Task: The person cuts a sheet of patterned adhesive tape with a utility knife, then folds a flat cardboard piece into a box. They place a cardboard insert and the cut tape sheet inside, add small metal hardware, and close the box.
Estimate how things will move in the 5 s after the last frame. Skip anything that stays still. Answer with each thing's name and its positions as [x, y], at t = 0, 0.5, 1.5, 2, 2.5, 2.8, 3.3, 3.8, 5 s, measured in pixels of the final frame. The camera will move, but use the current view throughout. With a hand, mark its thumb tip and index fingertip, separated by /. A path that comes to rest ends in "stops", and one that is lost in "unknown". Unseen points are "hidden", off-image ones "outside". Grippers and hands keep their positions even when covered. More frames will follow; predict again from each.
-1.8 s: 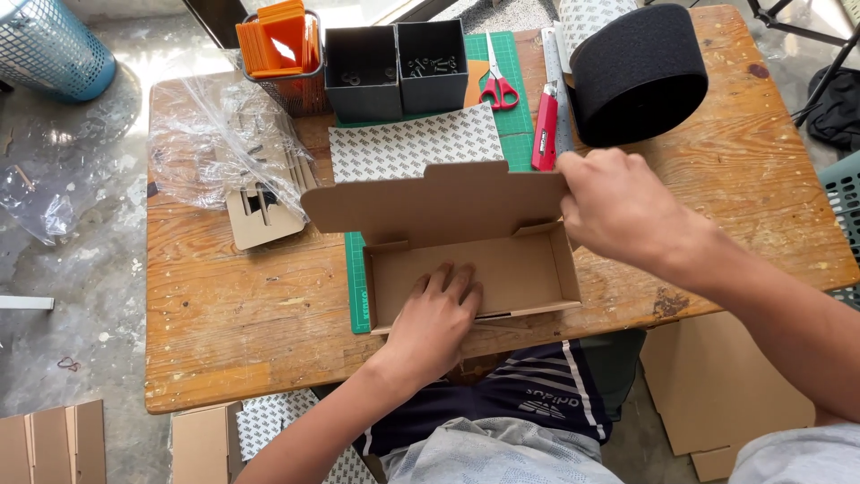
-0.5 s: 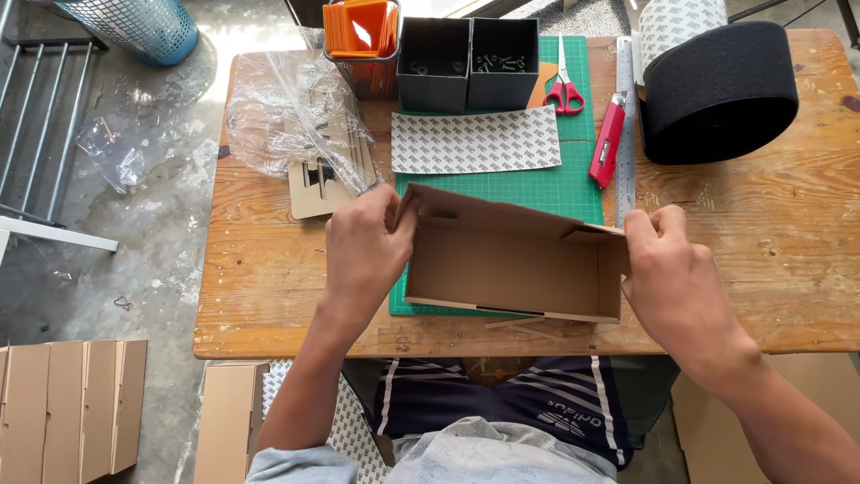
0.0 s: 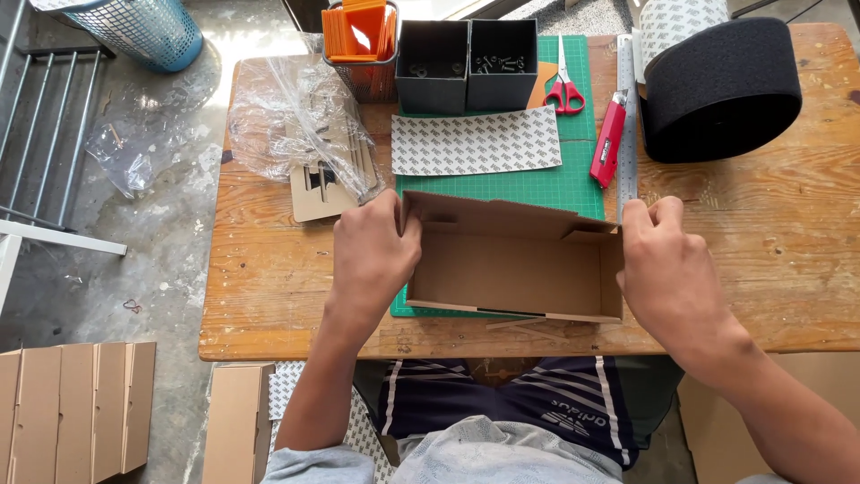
left hand: [410, 216]/[394, 232] [412, 274]/[418, 238] [460, 285]/[481, 259] [478, 310]/[493, 271] [481, 305]/[495, 273] [488, 311]/[497, 275] [472, 307]/[494, 280] [483, 321]/[494, 242] [443, 322]/[415, 221]
right hand: [658, 257]/[640, 235] [646, 296]/[634, 267] [518, 314]/[516, 251] [520, 312]/[503, 265] [521, 312]/[504, 265] [514, 312]/[506, 267] [513, 307]/[503, 272] [496, 317]/[497, 251] [501, 324]/[492, 232]

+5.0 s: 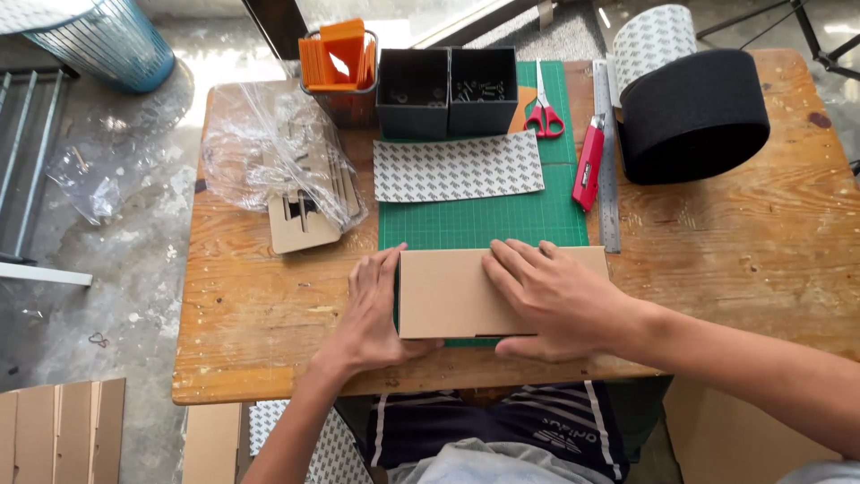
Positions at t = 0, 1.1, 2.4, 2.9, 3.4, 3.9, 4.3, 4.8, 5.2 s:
brown cardboard box: [500, 292] [511, 251] [511, 251] [511, 251] [511, 251] [511, 250] [513, 250] [512, 272] [512, 272]
slotted tan insert: [301, 188] [301, 188] [332, 287] [442, 236] [504, 276] [511, 290] [502, 296] [497, 307] [497, 307]
patterned adhesive tape sheet: [457, 168] [457, 168] [457, 168] [457, 168] [457, 168] [457, 168] [457, 168] [457, 168] [451, 150]
left hand: [438, 351]/[406, 248] [343, 298]/[328, 238] [313, 286]/[303, 266] [463, 299]/[417, 288] [468, 347]/[402, 288] [460, 347]/[449, 285] [453, 349]/[433, 336] [442, 363]/[415, 368] [441, 362]/[416, 367]
right hand: [497, 352]/[485, 258] [364, 182]/[362, 166] [383, 369]/[367, 351] [491, 229]/[467, 177] [516, 250]/[499, 248] [521, 258]/[505, 268] [505, 283]/[511, 272] [516, 139]/[527, 148] [517, 144]/[540, 137]

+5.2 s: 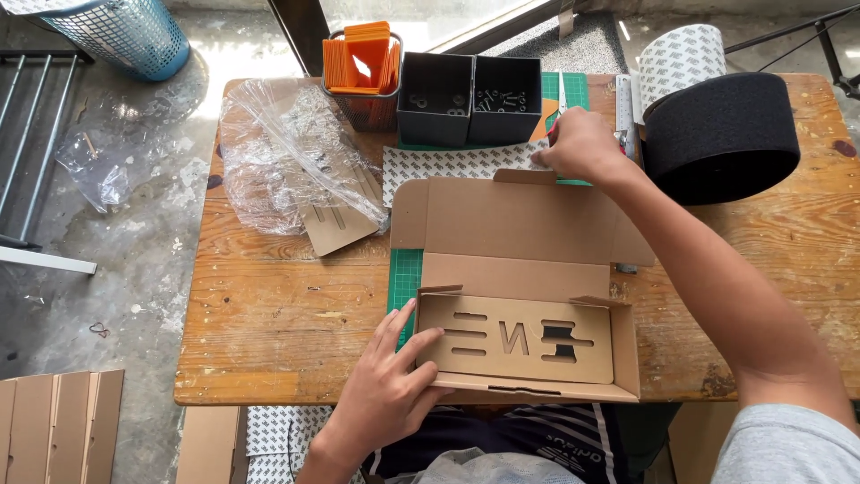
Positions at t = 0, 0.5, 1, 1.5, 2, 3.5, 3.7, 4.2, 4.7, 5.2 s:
brown cardboard box: [524, 293] [521, 278] stops
patterned adhesive tape sheet: [466, 164] [521, 121] [525, 325] [509, 322] stops
left hand: [448, 381]/[422, 385] [455, 372]/[431, 358] [490, 396]/[482, 332] [490, 381]/[477, 355] [524, 382]/[484, 345] [475, 138]/[474, 100] [477, 136]/[475, 100] [480, 139]/[474, 103] [480, 140]/[476, 106] [484, 121]/[474, 97]
right hand: [532, 161]/[556, 155] [646, 144]/[663, 139] [602, 310]/[598, 292] [617, 312]/[589, 269] [559, 334]/[568, 319] [485, 109]/[492, 102] [482, 111]/[490, 105] [485, 110]/[490, 104] [485, 109]/[485, 101] [484, 94]/[480, 95]

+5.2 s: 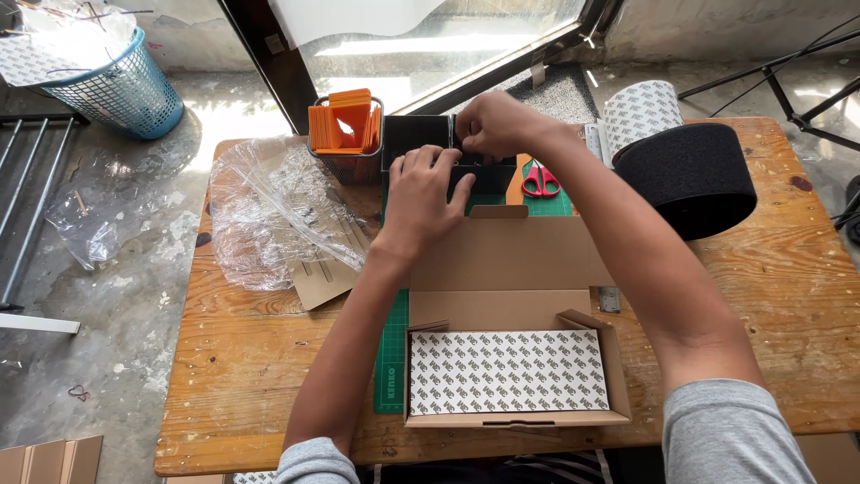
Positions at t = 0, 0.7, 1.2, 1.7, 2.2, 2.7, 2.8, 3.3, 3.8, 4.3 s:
small metal screws: [470, 145] [531, 325] [520, 386] stops
left hand: [468, 177]/[458, 154] [536, 205]/[526, 182] [546, 229]/[538, 205] [477, 185]/[474, 166] [462, 184]/[466, 166] stops
right hand: [467, 151]/[463, 152] [513, 346]/[507, 341] [519, 406]/[511, 384] [521, 215]/[523, 217] [474, 159]/[478, 157] [475, 152]/[478, 150] [477, 151]/[480, 150] [484, 160]/[475, 159] stops

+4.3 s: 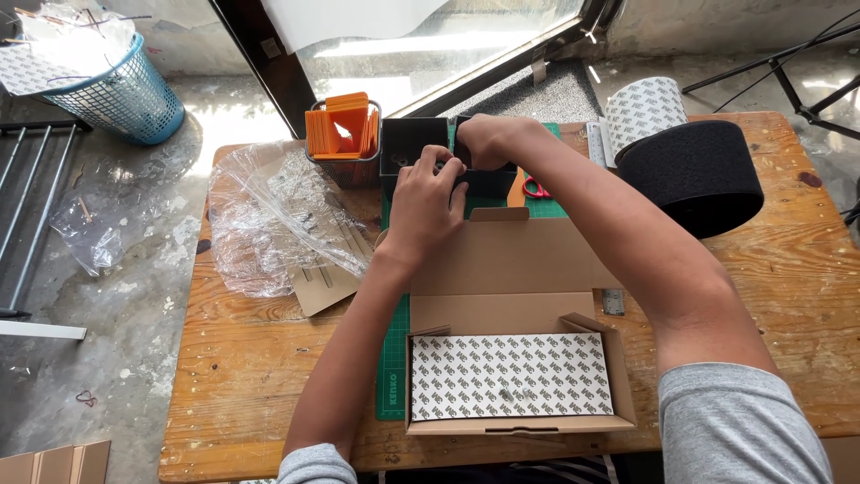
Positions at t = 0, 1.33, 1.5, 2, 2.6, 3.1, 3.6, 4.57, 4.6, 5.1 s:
small metal fasteners: hidden [532, 259] [538, 348] [486, 377] [501, 363] [494, 368] stops
left hand: [463, 185]/[461, 173] [472, 193]/[464, 175] [483, 232]/[477, 214] [446, 321]/[449, 306] [459, 273]/[465, 264] [425, 196]/[426, 185] [415, 187]/[407, 178] stops
right hand: [484, 168]/[472, 163] [530, 274]/[522, 265] [521, 360]/[509, 359] [485, 387]/[476, 382] [494, 373]/[486, 367] [456, 165]/[451, 168] [419, 173]/[429, 167] [418, 175]/[424, 173] [417, 175]/[424, 172] [415, 173]/[414, 173]

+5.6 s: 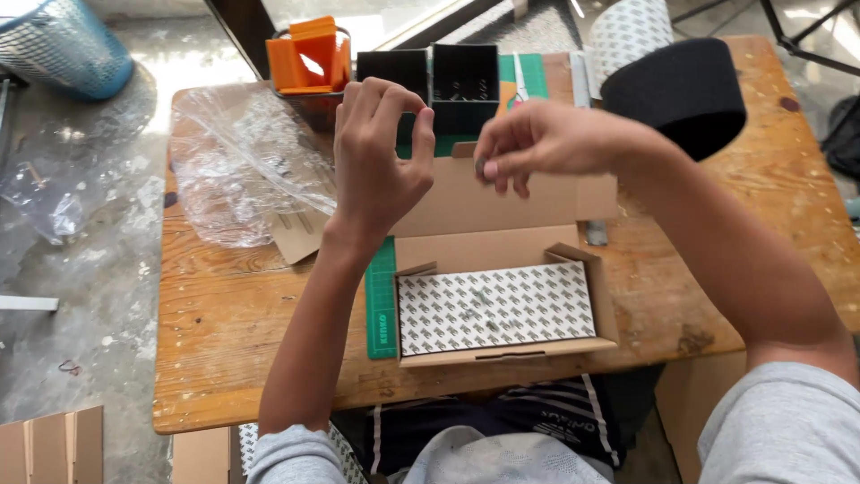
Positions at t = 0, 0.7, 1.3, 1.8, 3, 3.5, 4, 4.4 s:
metal washers: [484, 169] [533, 301] [532, 297] [549, 312] [544, 308] [545, 310] hidden hidden
left hand: [424, 112]/[418, 119] [450, 206]/[455, 208] [451, 206]/[454, 210] [452, 207]/[455, 211] [445, 201]/[448, 206] [451, 204]/[454, 211] stops
right hand: [485, 175]/[479, 181] [534, 312]/[543, 308] [533, 305]/[544, 295] [559, 307]/[547, 319] [556, 298]/[557, 298] [568, 316]/[569, 309] [534, 317]/[541, 309] [493, 290]/[483, 290]

